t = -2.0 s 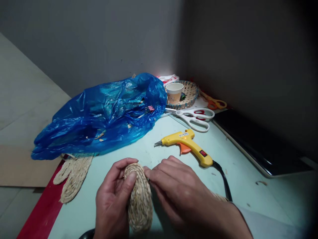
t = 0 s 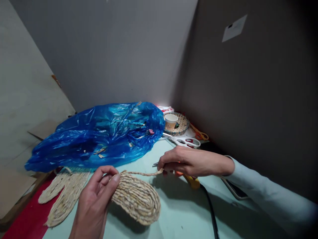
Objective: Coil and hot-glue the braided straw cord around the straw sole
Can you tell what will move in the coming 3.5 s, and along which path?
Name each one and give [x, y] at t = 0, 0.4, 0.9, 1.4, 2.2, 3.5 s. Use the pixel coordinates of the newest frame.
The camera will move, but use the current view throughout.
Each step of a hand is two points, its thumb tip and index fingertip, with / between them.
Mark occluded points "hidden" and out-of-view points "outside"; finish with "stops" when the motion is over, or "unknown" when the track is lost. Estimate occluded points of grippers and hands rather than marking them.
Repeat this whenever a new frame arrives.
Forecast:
oval coiled straw sole: [136, 198] [142, 201] [142, 197] [142, 205] [141, 204] [118, 182]
braided straw cord end: [147, 174] [152, 175] [184, 157] [167, 147] [182, 157] [77, 136]
left hand: [124, 173]/[118, 174] [134, 178]/[136, 173] [130, 177]/[132, 174] [130, 180]/[134, 179] [131, 178]/[140, 177] [106, 177]/[126, 167]
right hand: [167, 169]/[159, 179] [166, 164]/[156, 173] [156, 179]/[141, 178] [154, 180]/[143, 185] [162, 211]/[143, 189] [184, 149]/[175, 141]

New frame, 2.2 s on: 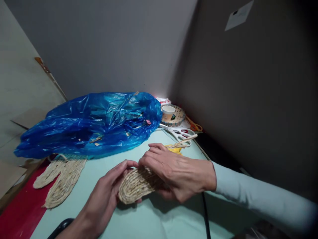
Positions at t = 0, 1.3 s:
oval coiled straw sole: [139, 185] [118, 164]
braided straw cord end: [179, 143] [74, 119]
left hand: [130, 162]/[138, 162] [106, 159]/[125, 151]
right hand: [159, 190]/[141, 171] [180, 137]/[173, 129]

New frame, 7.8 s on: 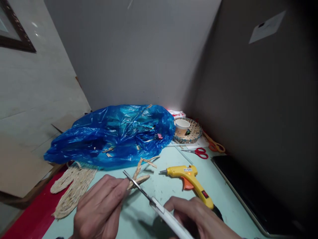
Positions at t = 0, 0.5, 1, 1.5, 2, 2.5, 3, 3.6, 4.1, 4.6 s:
oval coiled straw sole: hidden hidden hidden [139, 197] [143, 229] outside outside [152, 220] [152, 220] [158, 233]
braided straw cord end: [140, 163] [143, 167] [136, 166] [151, 178] stops
white scissors: hidden hidden [158, 214] [198, 168] [190, 155] [201, 162] stops
left hand: [123, 195]/[134, 188] [123, 201]/[136, 196] [124, 205]/[140, 198] [125, 191]/[132, 186] [125, 183]/[135, 187] [151, 204]/[151, 215] [157, 202]/[150, 213] [141, 180]/[147, 180] [147, 193]/[148, 182] [151, 199]/[152, 194]

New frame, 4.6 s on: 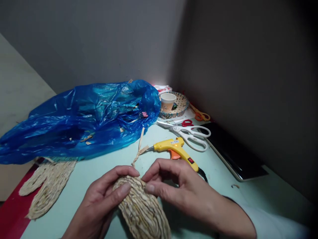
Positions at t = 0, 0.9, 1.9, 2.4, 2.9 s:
oval coiled straw sole: [142, 209] [143, 214] [134, 218] [124, 210] [91, 231]
left hand: [133, 179]/[136, 173] [139, 182]/[139, 175] [143, 191]/[138, 204] unknown
right hand: [143, 187]/[142, 189] [149, 182]/[147, 191] [146, 193]/[148, 199] [142, 205]/[145, 197] [182, 157]/[185, 159]

